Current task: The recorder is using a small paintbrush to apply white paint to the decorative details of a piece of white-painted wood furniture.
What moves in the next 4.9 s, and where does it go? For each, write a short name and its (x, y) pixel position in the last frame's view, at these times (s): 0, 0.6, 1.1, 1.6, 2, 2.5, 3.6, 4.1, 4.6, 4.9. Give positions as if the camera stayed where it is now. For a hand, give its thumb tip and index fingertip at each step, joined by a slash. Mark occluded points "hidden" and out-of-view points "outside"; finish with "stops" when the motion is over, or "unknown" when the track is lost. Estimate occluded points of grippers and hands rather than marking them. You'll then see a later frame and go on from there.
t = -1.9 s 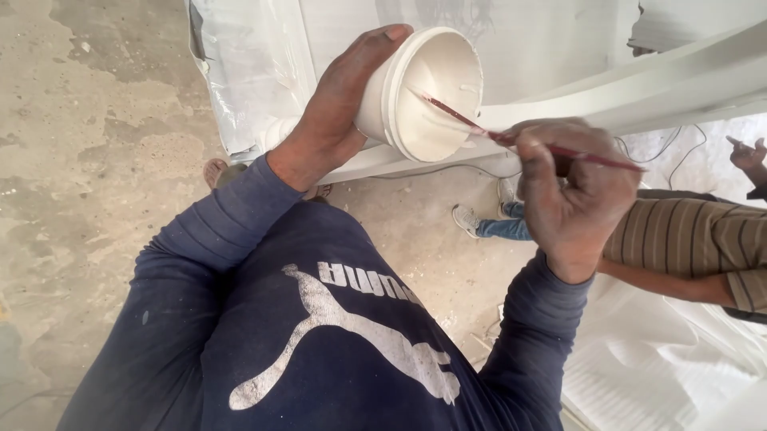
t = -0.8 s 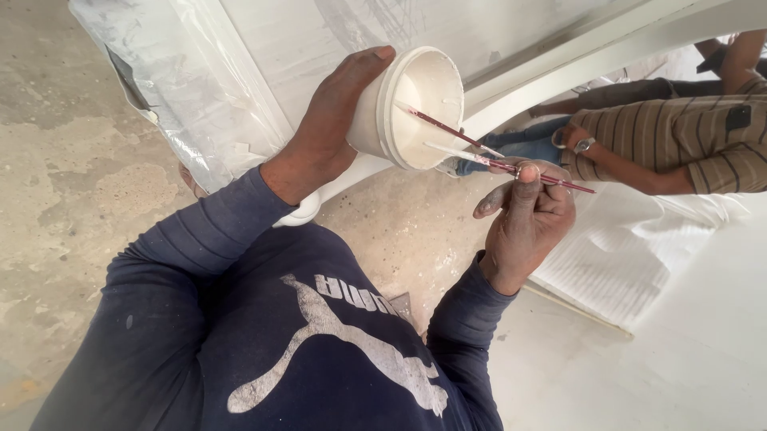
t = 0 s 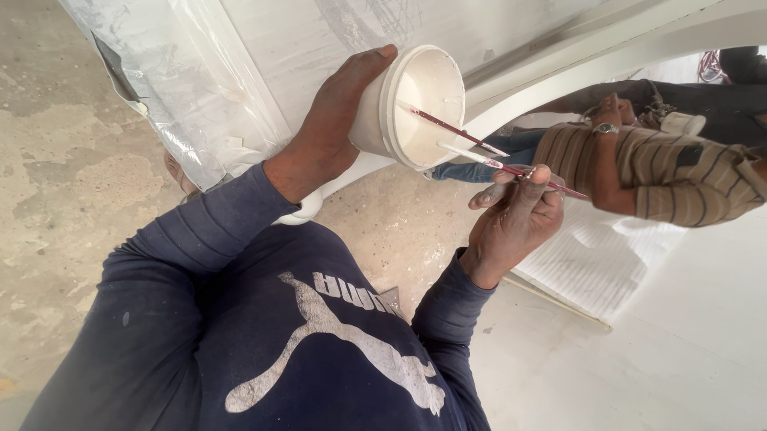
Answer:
white plastic paint cup: (409, 107) (401, 91) (391, 89) (393, 92) (392, 94) (391, 94) (394, 99) (390, 98) stops
thin red paintbrush: (513, 171) (546, 179) (552, 173) (534, 164) (525, 164) (518, 164) (524, 145) (527, 140) (525, 145) (523, 148)
red paintbrush with white-tipped handle: (453, 129) (445, 111) (436, 97) (436, 99) (434, 99) (433, 98) (436, 109) (432, 109) stops
left hand: (376, 76)/(394, 51) (363, 67)/(378, 37) (385, 113)/(362, 48) (386, 120)/(369, 45) (378, 107)/(370, 44) (383, 115)/(373, 42) (353, 56)/(373, 36) (342, 56)/(365, 40) stops
right hand: (546, 175)/(521, 174) (573, 196)/(556, 183) (566, 176)/(569, 166) (537, 164)/(545, 161) (524, 161)/(532, 162) (511, 157)/(518, 158) (513, 134)/(525, 122) (516, 129)/(534, 110) (512, 133)/(532, 113) (509, 135)/(532, 115)

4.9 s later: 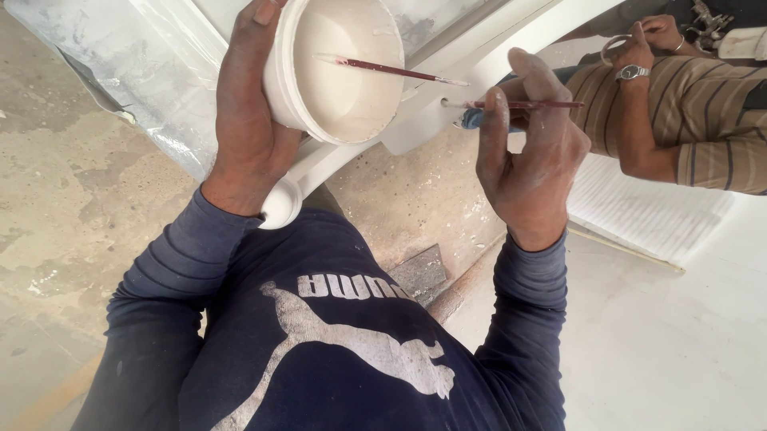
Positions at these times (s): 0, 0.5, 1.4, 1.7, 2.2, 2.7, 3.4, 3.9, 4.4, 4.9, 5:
white plastic paint cup: (336, 68) (335, 72) (334, 73) (335, 73) (336, 72) (345, 77) outside outside hidden hidden hidden
thin red paintbrush: (515, 104) (508, 105) (509, 108) (514, 108) (534, 112) (579, 196) (337, 236) outside hidden hidden hidden
red paintbrush with white-tipped handle: (393, 71) (393, 75) (393, 76) (393, 75) (395, 74) (411, 87) (61, 136) outside hidden hidden hidden
left hand: (253, 27)/(293, 2) (253, 30)/(289, 0) (252, 36)/(292, 6) (252, 33)/(294, 6) (252, 30)/(292, 1) (254, 24)/outside outside outside unknown
right hand: (496, 89)/(521, 59) (483, 90)/(513, 60) (483, 88)/(510, 64) (495, 87)/(515, 60) (522, 89)/(546, 62) (604, 250)/(602, 223) (348, 261)/(345, 243) outside unknown

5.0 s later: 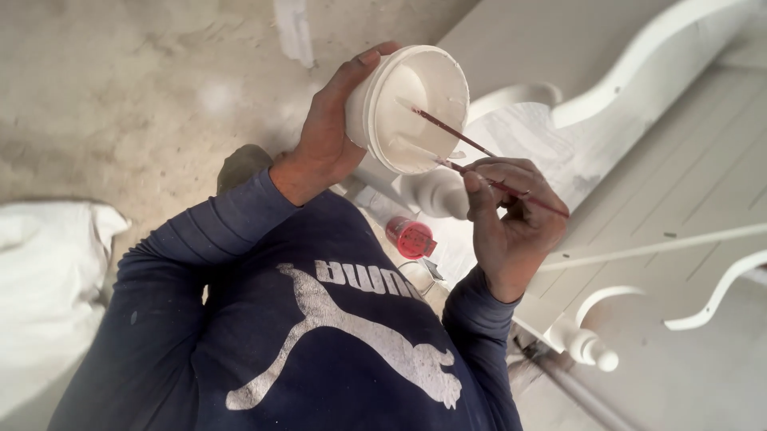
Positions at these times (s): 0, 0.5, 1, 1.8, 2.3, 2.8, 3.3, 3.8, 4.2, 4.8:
white plastic paint cup: (407, 109) outside outside (559, 16) (534, 2) outside stops
thin red paintbrush: (489, 182) (553, 39) (615, 45) (587, 87) (618, 104) (609, 95) (610, 73) (609, 56) (614, 55) (618, 54)
red paintbrush with white-tipped handle: (453, 132) (533, 11) (599, 11) (568, 40) (541, 31) (537, 20) stops
left hand: (363, 55)/(399, 49) outside outside outside/(574, 17) outside/(548, 4) outside stops
right hand: (471, 168)/(483, 168) (552, 29)/(557, 38) (616, 40)/(622, 54) (603, 96)/(598, 96) (624, 97)/(625, 115) (608, 85)/(612, 102) (604, 67)/(617, 75) (598, 59)/(619, 46) (603, 56)/(622, 45) (610, 52)/(624, 49)

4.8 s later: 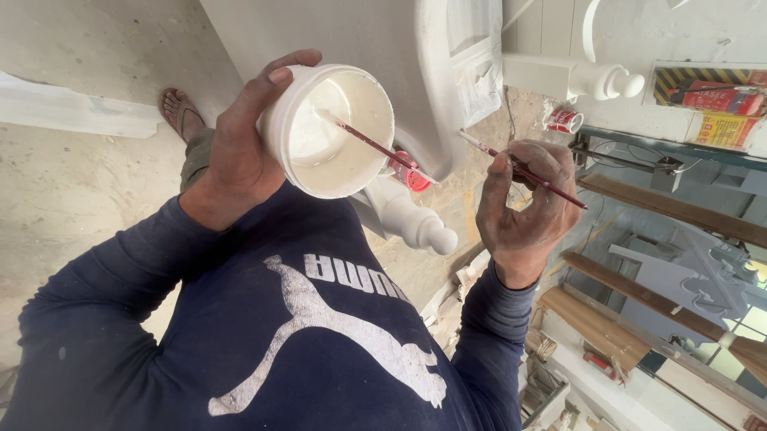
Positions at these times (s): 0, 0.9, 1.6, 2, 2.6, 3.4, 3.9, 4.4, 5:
white plastic paint cup: (328, 131) (326, 132) (326, 132) (326, 133) (328, 134) (319, 124) (315, 119) (282, 136) (186, 72)
thin red paintbrush: (523, 169) (524, 164) (530, 161) (532, 158) (538, 158) (539, 189) (482, 196) (494, 212) (433, 221)
red paintbrush with white-tipped handle: (380, 147) (376, 150) (377, 150) (378, 150) (379, 152) (369, 148) (361, 145) (338, 149) (258, 101)
left hand: (277, 73)/(316, 59) (271, 75)/(312, 60) (275, 76)/(313, 60) (275, 77)/(315, 63) (278, 78)/(317, 65) (273, 65)/(319, 68) (292, 85)/(313, 55) (267, 133)/(251, 99) (151, 30)/(175, 5)
right hand: (504, 150)/(519, 145) (505, 144)/(521, 138) (513, 139)/(530, 130) (515, 137)/(534, 127) (524, 139)/(543, 129) (551, 208)/(543, 195) (499, 210)/(493, 205) (505, 225)/(503, 215) (444, 226)/(446, 220)

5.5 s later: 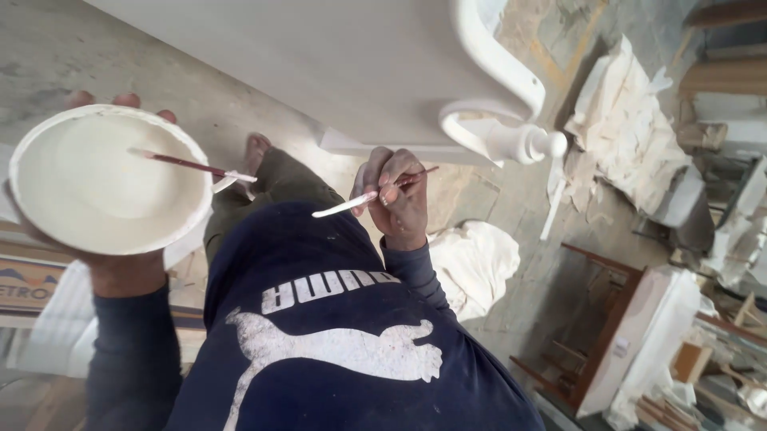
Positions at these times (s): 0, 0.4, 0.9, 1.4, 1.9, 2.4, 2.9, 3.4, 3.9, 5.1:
white plastic paint cup: (110, 180) (68, 100) outside hidden hidden hidden hidden hidden hidden hidden
thin red paintbrush: (375, 194) (321, 77) outside hidden hidden hidden hidden hidden hidden hidden
red paintbrush with white-tipped handle: (194, 165) (157, 67) outside hidden hidden hidden hidden hidden hidden hidden
left hand: (19, 190)/(96, 118) outside outside unknown
right hand: (393, 194)/(387, 186) (336, 84)/(333, 68) outside unknown

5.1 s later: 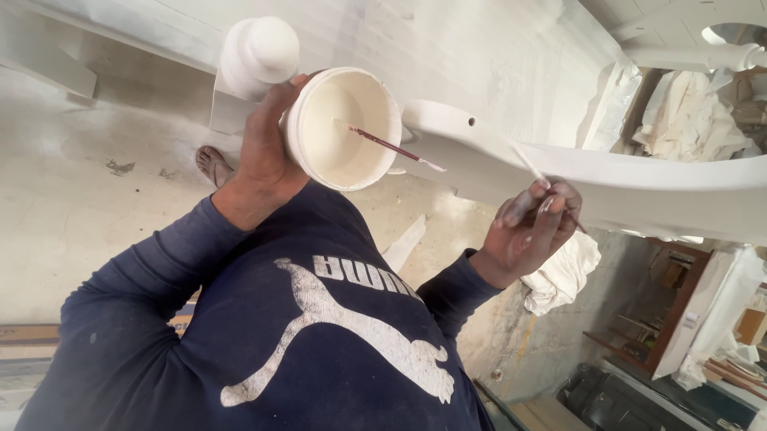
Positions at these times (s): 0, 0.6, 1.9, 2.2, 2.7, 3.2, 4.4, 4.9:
white plastic paint cup: (343, 128) (333, 134) (322, 127) (325, 131) (327, 130) (329, 132) (325, 133) (266, 143)
thin red paintbrush: (545, 186) (524, 159) (521, 149) (514, 135) (521, 121) (522, 122) (589, 144) (472, 196)
red paintbrush with white-tipped handle: (394, 147) (382, 151) (370, 143) (374, 146) (374, 145) (377, 147) (376, 150) (319, 166)
left hand: (290, 82)/(331, 74) (280, 86)/(326, 82) (266, 81)/(314, 76) (275, 81)/(318, 78) (272, 84)/(315, 78) (274, 85)/(318, 79) (273, 85)/(321, 76) (242, 96)/(285, 74)
right hand: (560, 203)/(556, 187) (537, 165)/(528, 161) (499, 134)/(510, 131) (495, 119)/(501, 116) (500, 107)/(505, 107) (497, 106)/(503, 107) (580, 126)/(573, 133) (476, 202)/(477, 195)

